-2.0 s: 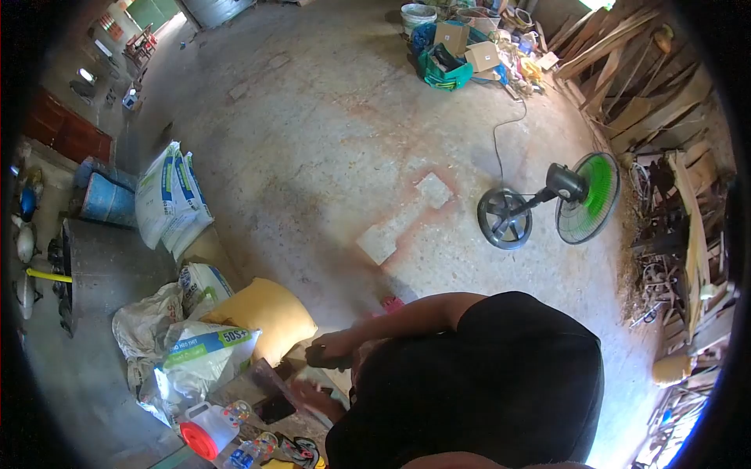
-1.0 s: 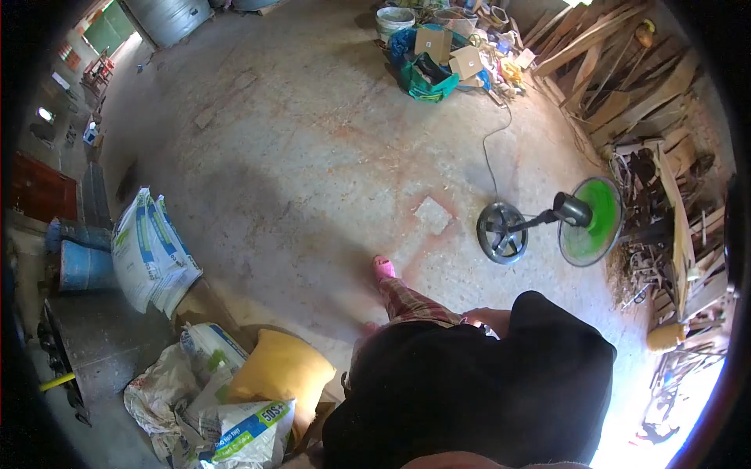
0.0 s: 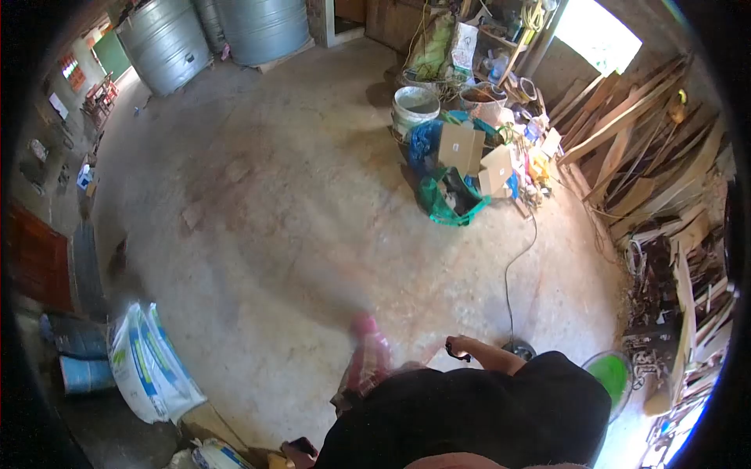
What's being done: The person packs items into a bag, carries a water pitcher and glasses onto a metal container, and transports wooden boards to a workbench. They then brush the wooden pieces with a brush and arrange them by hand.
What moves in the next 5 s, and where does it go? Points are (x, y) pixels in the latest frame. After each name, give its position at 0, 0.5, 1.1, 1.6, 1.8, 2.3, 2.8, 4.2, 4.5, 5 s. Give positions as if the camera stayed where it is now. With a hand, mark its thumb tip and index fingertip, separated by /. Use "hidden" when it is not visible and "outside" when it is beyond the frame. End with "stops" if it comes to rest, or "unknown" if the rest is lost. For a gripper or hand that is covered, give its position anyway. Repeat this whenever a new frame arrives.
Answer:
black smartphone: (302, 449) (309, 343) (372, 254) (447, 184) (454, 190) (453, 201) (453, 201) hidden hidden hidden
small black handheld device: (456, 351) (469, 226) (460, 206) (454, 195) hidden hidden hidden hidden hidden hidden
green fabric bag: (452, 197) (452, 197) (457, 189) (453, 186) (455, 185) (454, 180) (449, 192) hidden hidden hidden
left hand: (289, 432)/(287, 443) (304, 321)/(297, 331) (382, 237)/(359, 240) (453, 180)/(443, 170) (460, 187)/(450, 175) (441, 187)/(434, 182) (357, 291)/(351, 294) unknown
right hand: (452, 350)/(447, 343) (462, 229)/(465, 230) (451, 165)/(453, 164) (454, 190)/(455, 191) (458, 193)/(462, 193) (461, 206)/(462, 204) (452, 255)/(450, 253) outside outside unknown

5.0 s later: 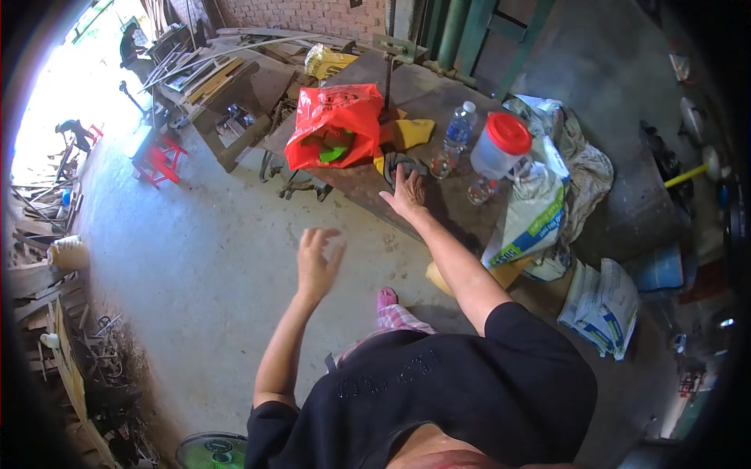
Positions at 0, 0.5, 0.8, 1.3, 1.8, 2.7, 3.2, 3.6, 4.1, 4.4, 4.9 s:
red plastic bag with greens: (334, 127) (334, 127) (338, 122) (336, 118) (332, 117) (339, 117) (292, 116) (275, 152) (438, 256) (521, 340) (602, 341)
grey and yellow work gloves: (401, 166) (390, 137) (391, 136) (402, 120) (413, 110) (402, 111) stops
left hand: (341, 246)/(336, 235) (354, 197)/(345, 184) (335, 147)/(314, 128) (322, 140)/(317, 127) (324, 137)/(319, 124) (312, 132)/(313, 106) (256, 74)/(262, 71) (260, 81)/(265, 81) (461, 239)/(474, 228) (552, 353)/(564, 338) (602, 349)/(610, 339)
right hand: (384, 194)/(402, 164) (391, 151)/(396, 128) (393, 145)/(396, 124) (395, 119)/(403, 109) (405, 103)/(412, 96) (367, 155)/(372, 148) (325, 111)/(327, 111) (319, 172)/(314, 165) (460, 300)/(447, 289) (518, 369)/(512, 363) (584, 364)/(583, 363)

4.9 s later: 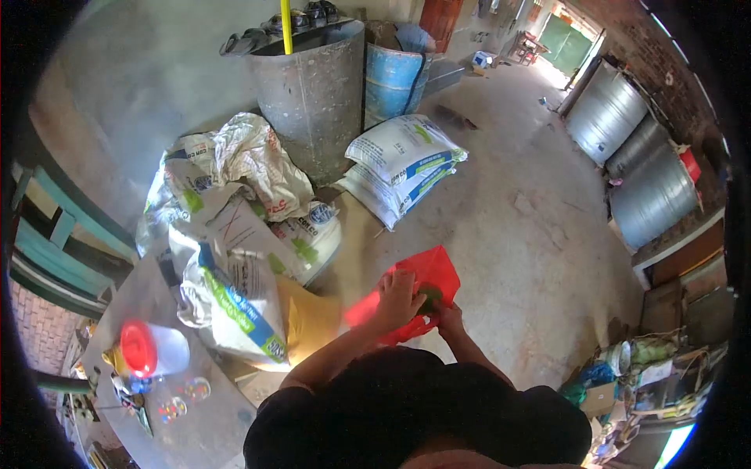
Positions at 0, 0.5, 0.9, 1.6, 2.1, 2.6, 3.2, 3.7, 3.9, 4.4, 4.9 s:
red plastic bag with greens: (408, 295) (405, 166) (394, 103) (392, 131) stops
clear pitcher with red lid: (154, 349) (154, 349) (154, 349) (154, 349) (154, 349) (154, 349) (150, 349) (134, 338) (142, 347) (364, 404) (491, 406)
water bottle with blue label: (137, 382) (137, 382) (137, 382) (137, 382) (137, 382) (137, 382) (137, 382) (146, 373) (150, 366) (155, 351) (372, 354)
left hand: (420, 296)/(413, 274) (352, 213)/(340, 199) (332, 242)/(319, 243) (346, 271)/(340, 277) (341, 333)/(336, 337) (295, 439)/(292, 440) (132, 404)/(122, 403) (130, 382)/(117, 377) (135, 377)/(120, 369) (138, 383)/(121, 369) (397, 383)/(391, 368)
right hand: (435, 301)/(433, 297) (434, 167)/(435, 165) (415, 108)/(416, 108) (411, 153)/(412, 154) (382, 249)/(382, 249) (272, 386)/(274, 382) (144, 344)/(161, 346) (136, 344)/(151, 352) (152, 370)/(168, 381) (385, 430)/(380, 429) (510, 429)/(495, 429)

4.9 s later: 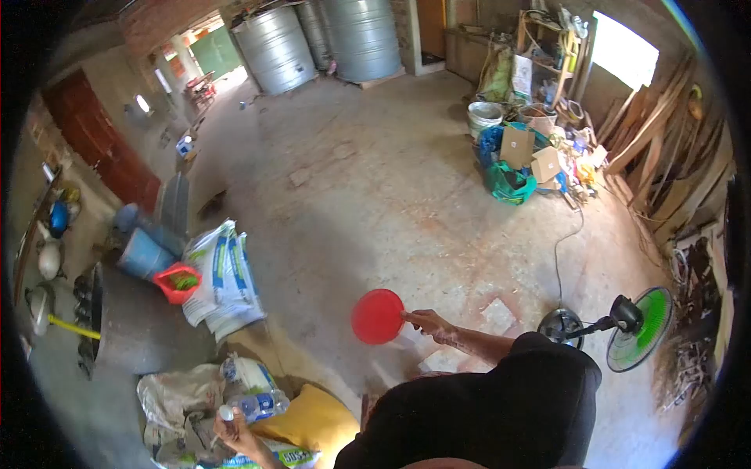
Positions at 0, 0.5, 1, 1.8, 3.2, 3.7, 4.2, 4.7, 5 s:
clear pitcher with red lid: (380, 319) (396, 216) (390, 143) (365, 78) (326, 19) outside outside stops
water bottle with blue label: (257, 407) (275, 249) (304, 132) (308, 85) (295, 39) (301, 10) outside outside outside
left hand: (234, 413)/(224, 409) (270, 240)/(258, 239) (302, 130)/(295, 127) (309, 83)/(304, 83) (294, 39)/(292, 39) (299, 6)/(299, 6) outside outside outside
right hand: (403, 314)/(405, 324) (412, 212)/(409, 224) (398, 137)/(398, 148) (369, 73)/(373, 76) (329, 15)/(331, 17) outside outside outside outside

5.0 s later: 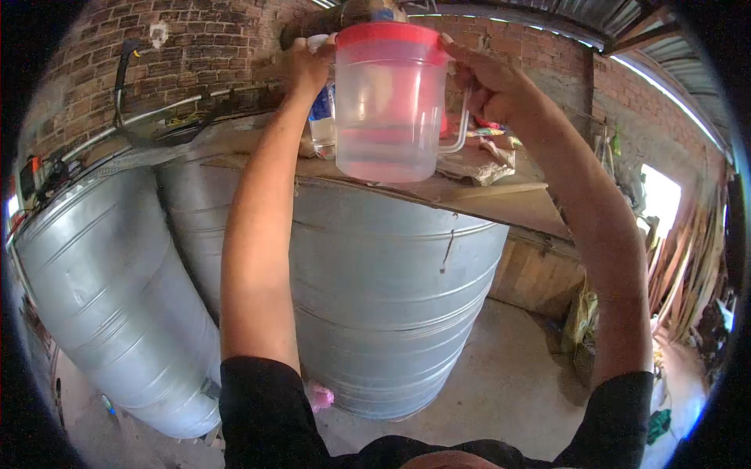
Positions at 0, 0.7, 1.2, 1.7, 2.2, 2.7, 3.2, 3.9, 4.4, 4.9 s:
water bottle with blue label: (322, 103) (332, 100) (328, 102) (375, 151) hidden hidden hidden hidden hidden hidden
left hand: (339, 37)/(314, 47) (343, 108)/(324, 90) (334, 118)/(299, 105) (447, 296)/(437, 291) outside unknown
right hand: (444, 34)/(459, 61) (445, 57)/(439, 76) (446, 100)/(449, 113) (581, 115)/(570, 83) outside unknown

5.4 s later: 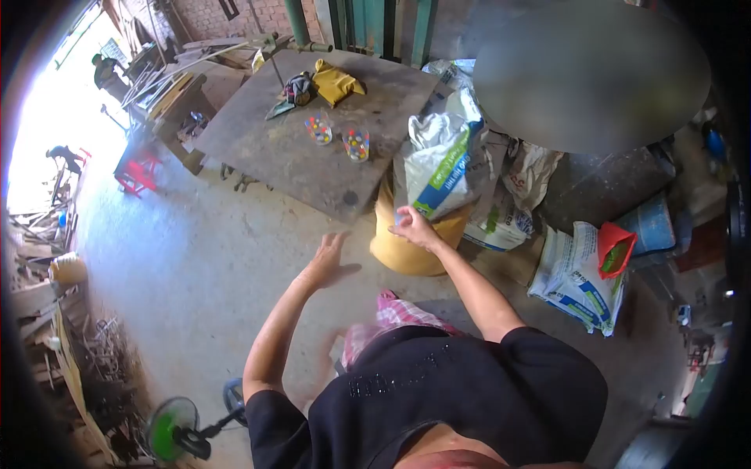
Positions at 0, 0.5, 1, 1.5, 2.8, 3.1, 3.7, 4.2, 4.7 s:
drinking glass with colored dots: (319, 129) (317, 129) (357, 159) (512, 342) outside outside hidden hidden hidden
drinking glass with colored dots: (357, 144) (357, 141) (405, 251) (487, 422) outside hidden hidden hidden hidden
left hand: (356, 269)/(349, 232) (320, 141)/(304, 118) (367, 165)/(359, 143) (512, 367)/(527, 344) outside outside unknown
right hand: (389, 230)/(398, 214) (338, 145)/(365, 130) (383, 243)/(415, 238) (483, 415)/(497, 422) outside unknown

